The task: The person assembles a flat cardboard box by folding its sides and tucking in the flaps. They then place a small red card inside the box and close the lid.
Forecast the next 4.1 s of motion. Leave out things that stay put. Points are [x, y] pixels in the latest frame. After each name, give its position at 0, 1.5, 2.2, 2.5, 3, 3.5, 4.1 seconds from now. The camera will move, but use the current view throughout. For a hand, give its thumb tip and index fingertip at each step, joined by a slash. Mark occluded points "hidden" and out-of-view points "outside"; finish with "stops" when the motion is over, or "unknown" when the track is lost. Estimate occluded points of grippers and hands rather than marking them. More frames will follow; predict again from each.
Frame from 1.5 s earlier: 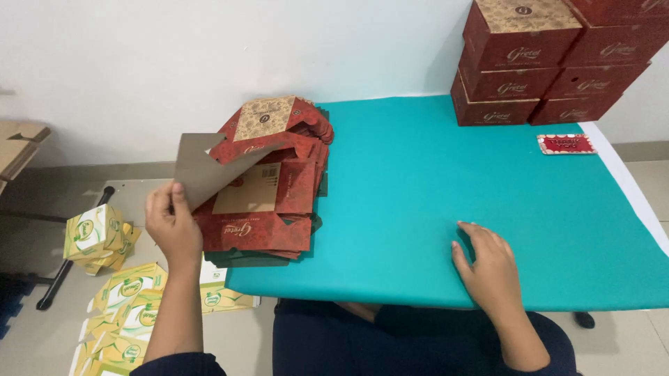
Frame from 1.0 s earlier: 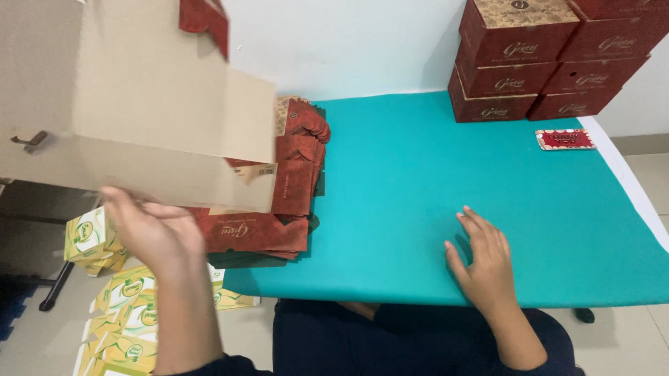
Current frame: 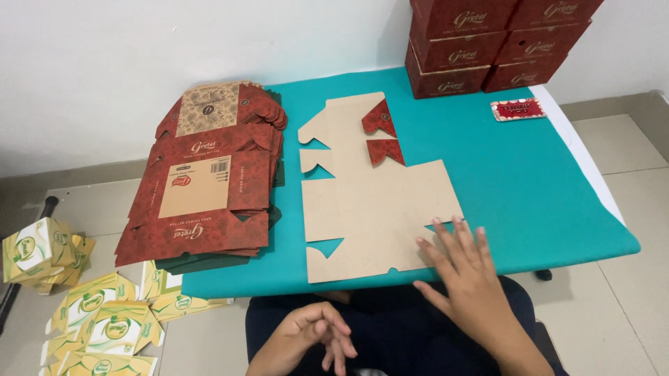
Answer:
red and tan cardboard box blank: [368, 190] [370, 186] [367, 182] [366, 184] [368, 182] stops
left hand: [326, 321]/[346, 332] [409, 295]/[383, 227] [404, 291]/[383, 225] [404, 290]/[382, 226] [405, 291]/[383, 226] [396, 262]/[375, 223] [379, 244]/[376, 219]
right hand: [415, 282]/[418, 240] [403, 256]/[405, 222] stops

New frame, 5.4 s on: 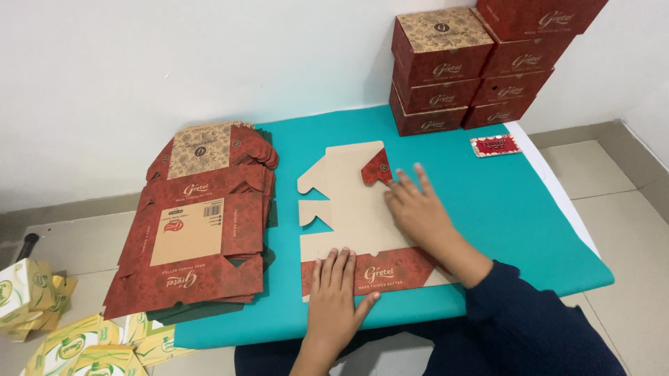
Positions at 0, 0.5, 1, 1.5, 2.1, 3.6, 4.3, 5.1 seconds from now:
red and tan cardboard box blank: [362, 223] [359, 225] [365, 221] [362, 222] [367, 239] [367, 221] [370, 221] [374, 224]
left hand: [380, 292]/[353, 253] [378, 291]/[351, 252] [378, 289]/[350, 251] [372, 292]/[362, 256] [352, 288]/[358, 280] [378, 253]/[371, 224] [359, 270]/[343, 238] [346, 269]/[302, 215]
right hand: [394, 209]/[385, 192] [380, 187]/[402, 183] [399, 181]/[387, 163] [389, 240]/[383, 214] [412, 281]/[400, 277] [382, 265]/[381, 232] [374, 272]/[369, 251] [396, 220]/[398, 197]

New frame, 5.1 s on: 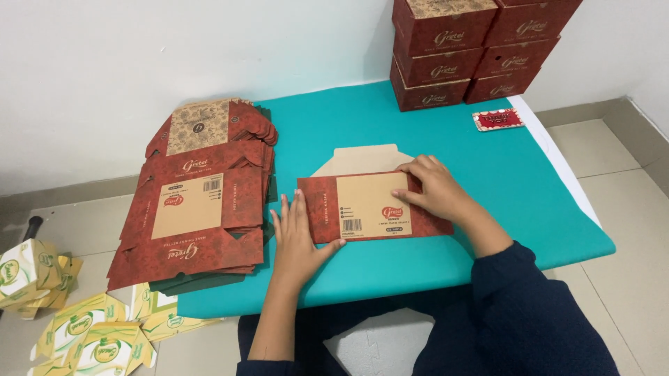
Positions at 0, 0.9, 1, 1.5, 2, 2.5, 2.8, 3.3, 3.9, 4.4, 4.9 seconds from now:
red and tan cardboard box blank: [373, 198] [386, 195] [382, 195] [376, 191] [377, 194] [378, 193] [376, 194] [385, 192] [376, 187] [420, 158] [439, 207]
left hand: [346, 243]/[300, 190] [321, 222]/[293, 195] [328, 231]/[315, 202] [397, 269]/[366, 229] [406, 295]/[364, 231] [396, 295]/[367, 233] [405, 295]/[373, 231] [405, 293]/[376, 232] [404, 296]/[375, 236] [405, 293]/[366, 231] [369, 274]/[359, 235]
right hand: [396, 194]/[398, 171] [371, 249]/[367, 221] [369, 254]/[364, 223] [380, 242]/[371, 226] [402, 251]/[428, 215] [379, 252]/[372, 233] [425, 245]/[422, 221] [435, 165]/[449, 167] [433, 167]/[444, 158] [491, 144]/[490, 143] [421, 265]/[406, 251]

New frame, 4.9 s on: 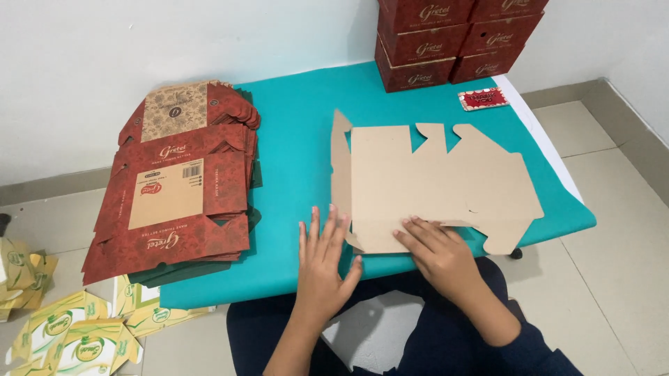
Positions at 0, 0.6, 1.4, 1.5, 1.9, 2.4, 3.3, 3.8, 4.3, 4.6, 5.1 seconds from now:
red and tan cardboard box blank: [429, 186] [409, 190] [408, 188] [408, 189] [409, 188] [410, 189] [412, 186] [409, 181] [406, 183] [406, 184] [393, 192]
left hand: [359, 255]/[348, 216] [324, 256]/[332, 251] [338, 261]/[338, 230] [340, 259]/[339, 230] [333, 233]/[335, 236] [343, 235]/[335, 239] [350, 241]/[346, 224] [392, 257]/[364, 216] [395, 295]/[368, 218] [405, 282]/[367, 218] [413, 281]/[402, 226]
right hand: [411, 245]/[396, 232] [367, 271]/[358, 243] [353, 259]/[343, 239] [357, 259]/[346, 239] [355, 261]/[347, 253] [360, 268]/[348, 253] [411, 235]/[424, 236] [384, 219]/[384, 190] [399, 240]/[405, 214] [398, 240]/[407, 215] [442, 242]/[441, 235]

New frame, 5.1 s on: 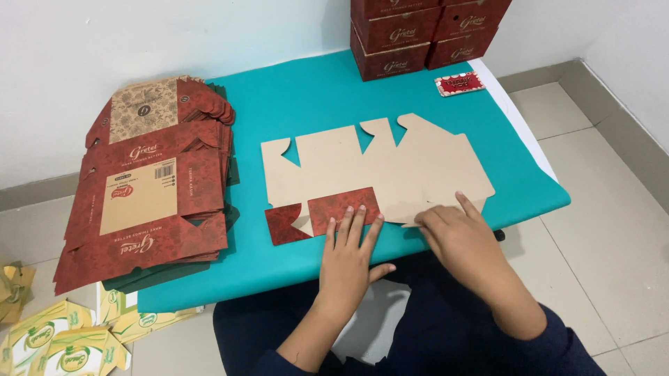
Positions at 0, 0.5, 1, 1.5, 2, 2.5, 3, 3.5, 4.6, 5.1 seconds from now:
red and tan cardboard box blank: [371, 182] [356, 180] [361, 177] [362, 178] [360, 178] [360, 179] [360, 178] [360, 181] [327, 163] [326, 157]
left hand: [395, 269]/[381, 215] [399, 279]/[375, 213] [402, 272]/[381, 213] [395, 271]/[378, 213] [414, 257]/[401, 205] [431, 267]/[423, 201] [431, 268]/[419, 200] [432, 259]/[415, 206] [337, 275]/[326, 246] [341, 285]/[312, 249]
right hand: [420, 229]/[420, 222] [394, 204]/[389, 182] [385, 243]/[394, 210] [378, 242]/[394, 211] [410, 268]/[415, 258] [425, 224]/[424, 198] [452, 219]/[454, 193] [464, 212]/[456, 200] [359, 251]/[348, 236] [329, 269]/[322, 246]

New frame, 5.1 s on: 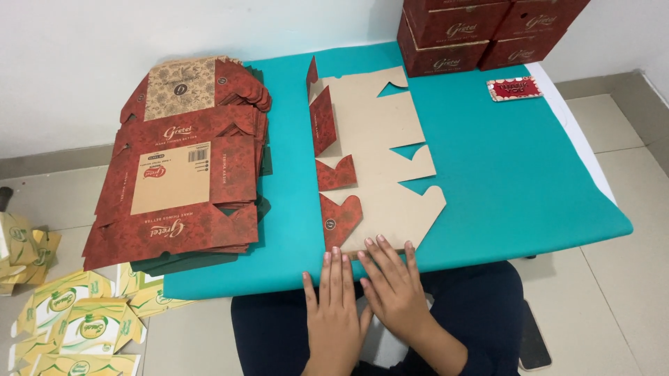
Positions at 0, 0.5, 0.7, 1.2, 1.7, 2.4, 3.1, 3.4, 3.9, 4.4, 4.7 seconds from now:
red and tan cardboard box blank: [371, 159] [373, 161] [375, 160] [377, 190] [428, 204] [429, 196] stops
left hand: [373, 295]/[347, 256] [374, 307]/[349, 254] [378, 298]/[352, 253] [340, 304]/[336, 288] [313, 241]/[309, 218] [330, 249]/[328, 225] [362, 267]/[341, 228] [370, 269]/[339, 226] [375, 261]/[345, 221] [395, 275]/[374, 225] [408, 283]/[380, 225]
right hand: [364, 279]/[359, 254] [397, 271]/[389, 246] [371, 281]/[366, 254] [401, 306]/[392, 255] [366, 275]/[363, 265] [358, 225]/[349, 200] [350, 237]/[343, 222] [369, 253]/[357, 225] [374, 259]/[366, 231] [395, 254]/[382, 243] [428, 264]/[421, 241]

